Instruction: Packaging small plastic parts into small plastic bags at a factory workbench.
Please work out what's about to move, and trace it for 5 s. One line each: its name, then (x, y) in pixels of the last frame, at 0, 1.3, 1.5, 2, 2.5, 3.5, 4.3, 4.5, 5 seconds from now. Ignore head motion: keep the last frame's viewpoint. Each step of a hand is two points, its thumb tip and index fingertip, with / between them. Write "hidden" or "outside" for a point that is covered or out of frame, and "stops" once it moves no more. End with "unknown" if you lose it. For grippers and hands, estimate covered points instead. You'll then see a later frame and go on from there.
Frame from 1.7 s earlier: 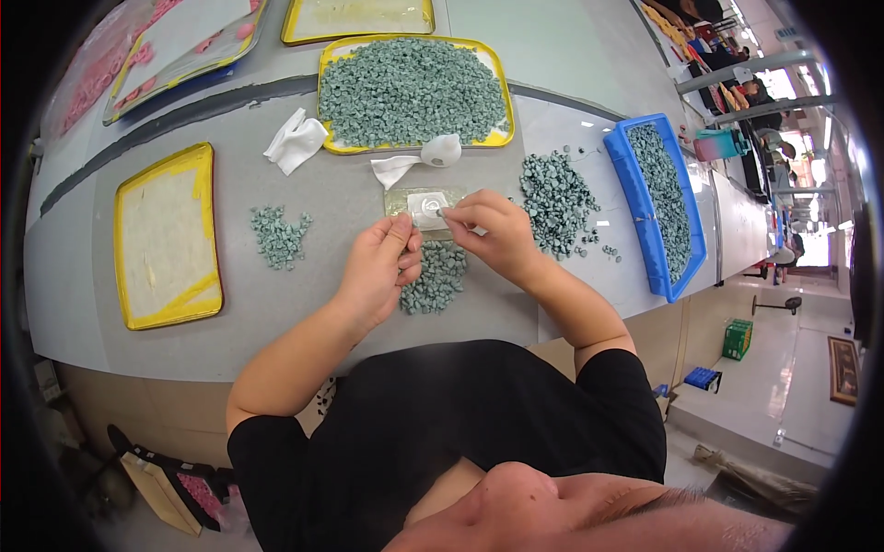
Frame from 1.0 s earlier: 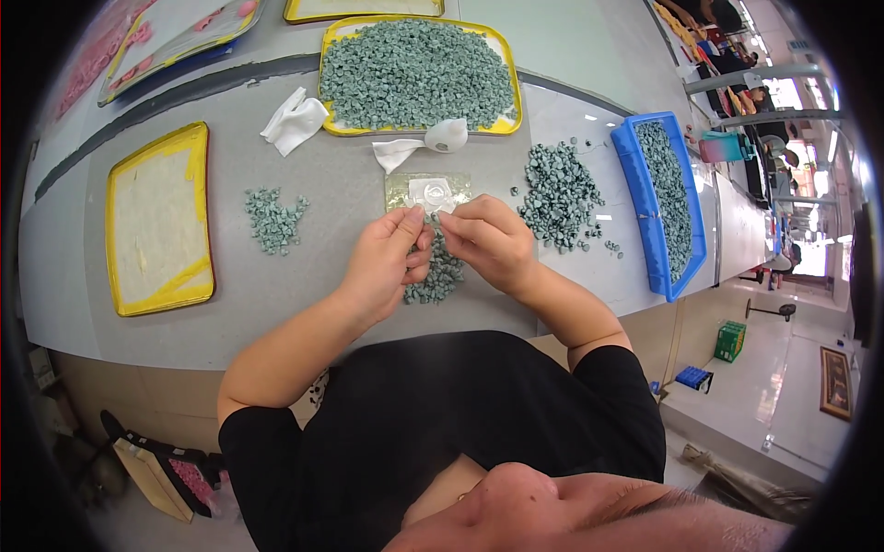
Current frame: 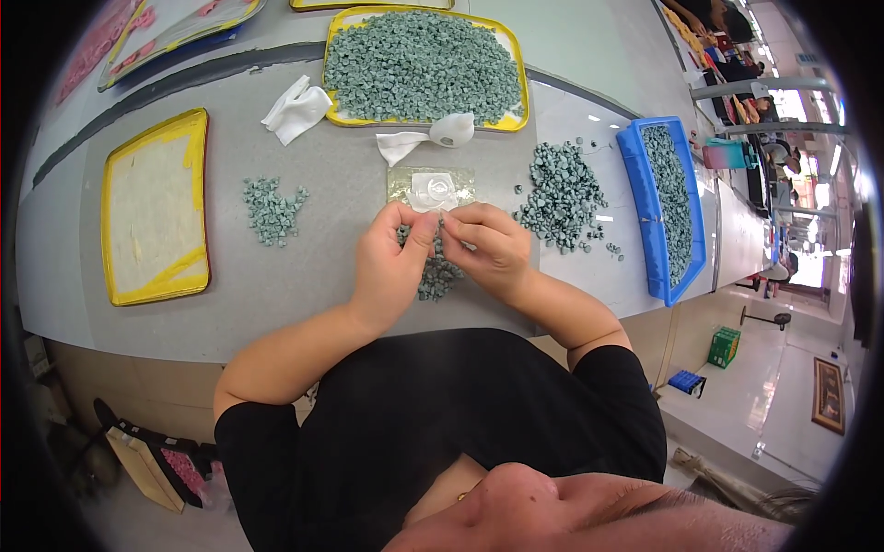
small green plastic part: hidden (472, 190) (463, 196) (473, 184) (452, 188) (445, 212) (433, 221) (438, 225) (450, 218)
left hand: (431, 217)/(428, 233) (428, 205)/(442, 203) (431, 210)/(446, 204) (421, 200)/(426, 193) (420, 202)/(421, 192) (423, 205)/(431, 218) (422, 218)/(425, 233) (426, 225)/(428, 237) (433, 222)/(429, 240)
right hand: (443, 231)/(444, 221) (485, 195)/(482, 183) (473, 202)/(466, 187) (481, 204)/(477, 187) (472, 208)/(465, 187) (456, 225)/(457, 207) (442, 237)/(440, 227) (444, 237)/(445, 228) (469, 222)/(463, 210)

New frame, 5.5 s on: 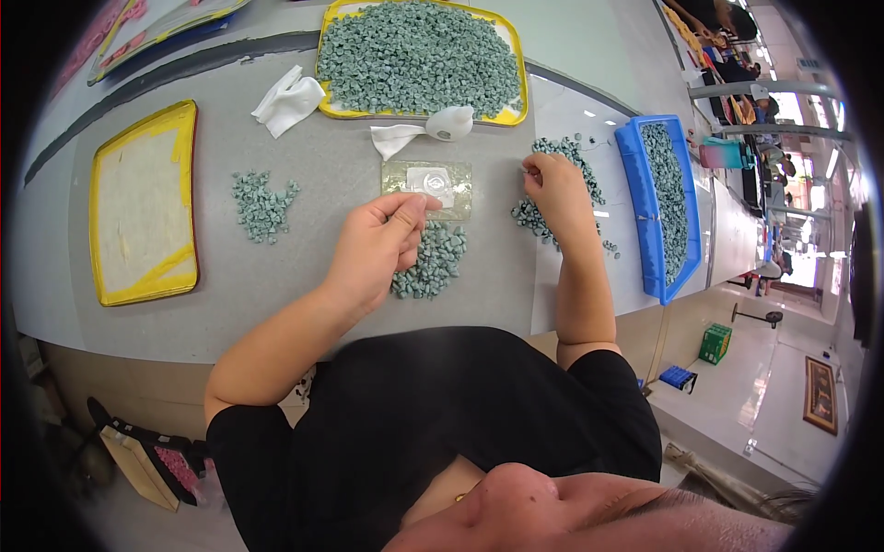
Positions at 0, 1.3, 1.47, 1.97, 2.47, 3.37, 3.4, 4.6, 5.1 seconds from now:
small green plastic part: (524, 170) (449, 179) (442, 181) (445, 193) (434, 210) (430, 220) (430, 221) (439, 217) hidden
left hand: (420, 201)/(437, 208) (408, 193)/(413, 179) (405, 190)/(406, 184) (406, 190)/(411, 215) (412, 195)/(416, 227) (419, 210)/(420, 234) (420, 213)/(420, 233) (426, 223)/(432, 235) (440, 233)/(440, 250)
right hand: (531, 175)/(528, 163) (472, 202)/(457, 179) (471, 205)/(452, 179) (457, 210)/(448, 191) (440, 222)/(439, 210) (439, 231)/(436, 220) (439, 230)/(436, 220) (446, 223)/(441, 208) (504, 186)/(501, 171)

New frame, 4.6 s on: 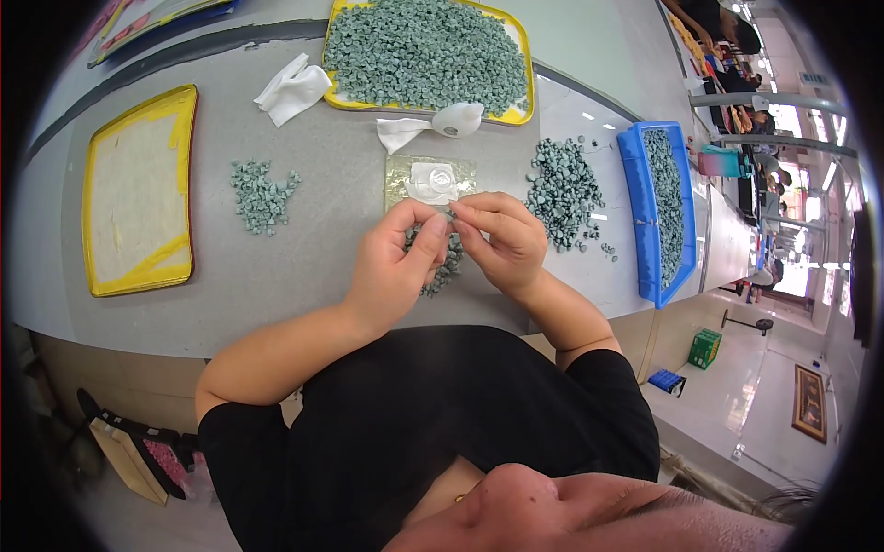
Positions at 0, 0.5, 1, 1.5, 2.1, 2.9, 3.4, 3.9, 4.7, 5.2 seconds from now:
small green plastic part: hidden hidden (507, 170) (446, 210) (455, 179) (457, 191) (451, 208) (440, 217) (444, 220) (451, 216)
left hand: (438, 221)/(442, 233) (449, 231)/(447, 248) (422, 202)/(435, 198) (434, 207)/(446, 216) (433, 212)/(439, 207) (416, 191)/(427, 203) (428, 201)/(431, 234) (427, 206)/(434, 240) (431, 211)/(437, 236) (443, 224)/(446, 244)
right hand: (457, 222)/(454, 206) (513, 187)/(510, 172) (515, 181)/(510, 168) (458, 219)/(455, 203) (478, 204)/(466, 182) (466, 197)/(462, 194) (457, 220)/(458, 204) (453, 234)/(451, 221) (451, 232)/(448, 210) (460, 225)/(454, 206)

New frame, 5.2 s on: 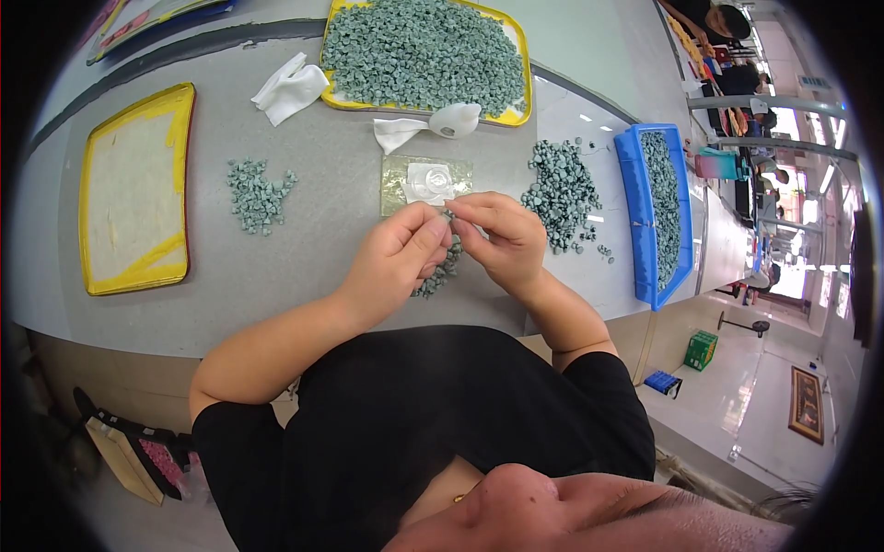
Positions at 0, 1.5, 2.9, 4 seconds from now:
left hand: (439, 223)/(442, 244) (421, 240)/(412, 247) (401, 282)/(403, 267) (410, 269)/(408, 269)
right hand: (456, 225)/(450, 205) (476, 242)/(468, 229) (466, 280)/(459, 268) (434, 295)/(431, 282)

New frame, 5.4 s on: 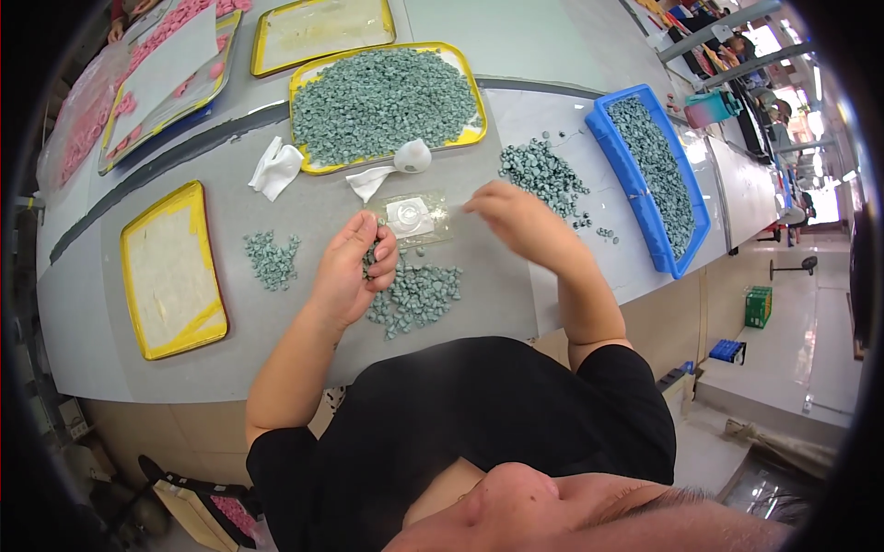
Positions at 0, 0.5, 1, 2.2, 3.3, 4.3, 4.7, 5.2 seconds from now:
handful of green plastic parts: (369, 258) (377, 261) (380, 267) (390, 270) (400, 283) (390, 276) (393, 277) (396, 283)
pile of dark green plastic parts: (543, 177) (541, 195) (541, 197) (522, 188) stops
left hand: (368, 215)/(378, 233) (382, 221)/(385, 240) (388, 224)/(393, 242) (396, 228)/(396, 256) (404, 246)/(402, 272) (387, 235)/(403, 241) (389, 236)/(407, 237) (396, 238)/(408, 235)
right hand: (492, 227)/(467, 216) (557, 247)/(591, 182) (574, 248)/(604, 190) (520, 215)/(508, 204) (501, 243)/(499, 237) (505, 250)/(502, 246) stops

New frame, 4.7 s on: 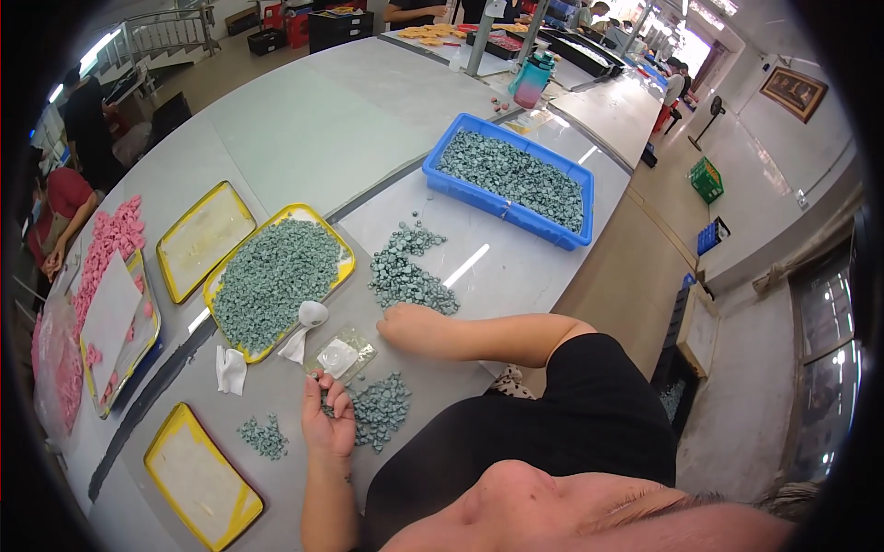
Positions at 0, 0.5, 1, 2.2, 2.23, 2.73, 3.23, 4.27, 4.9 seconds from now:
small green plastic part: hidden hidden hidden (346, 330) (344, 331) (326, 347) (311, 358) (309, 374) (305, 387)
left hand: (306, 378)/(317, 373) (310, 377)/(317, 371) (303, 378)/(321, 388) (313, 377)/(314, 367) (314, 378)/(314, 368) (301, 379)/(312, 389) (300, 379)/(313, 390) (296, 383)/(308, 397) (297, 383)/(309, 409)
right hand: (397, 334)/(395, 332) (398, 335)/(396, 333) (396, 337)/(396, 335) (361, 336)/(355, 330) (359, 338)/(351, 330) (345, 351)/(328, 346) (339, 359)/(313, 355) (320, 375)/(311, 370) (323, 387)/(306, 385)

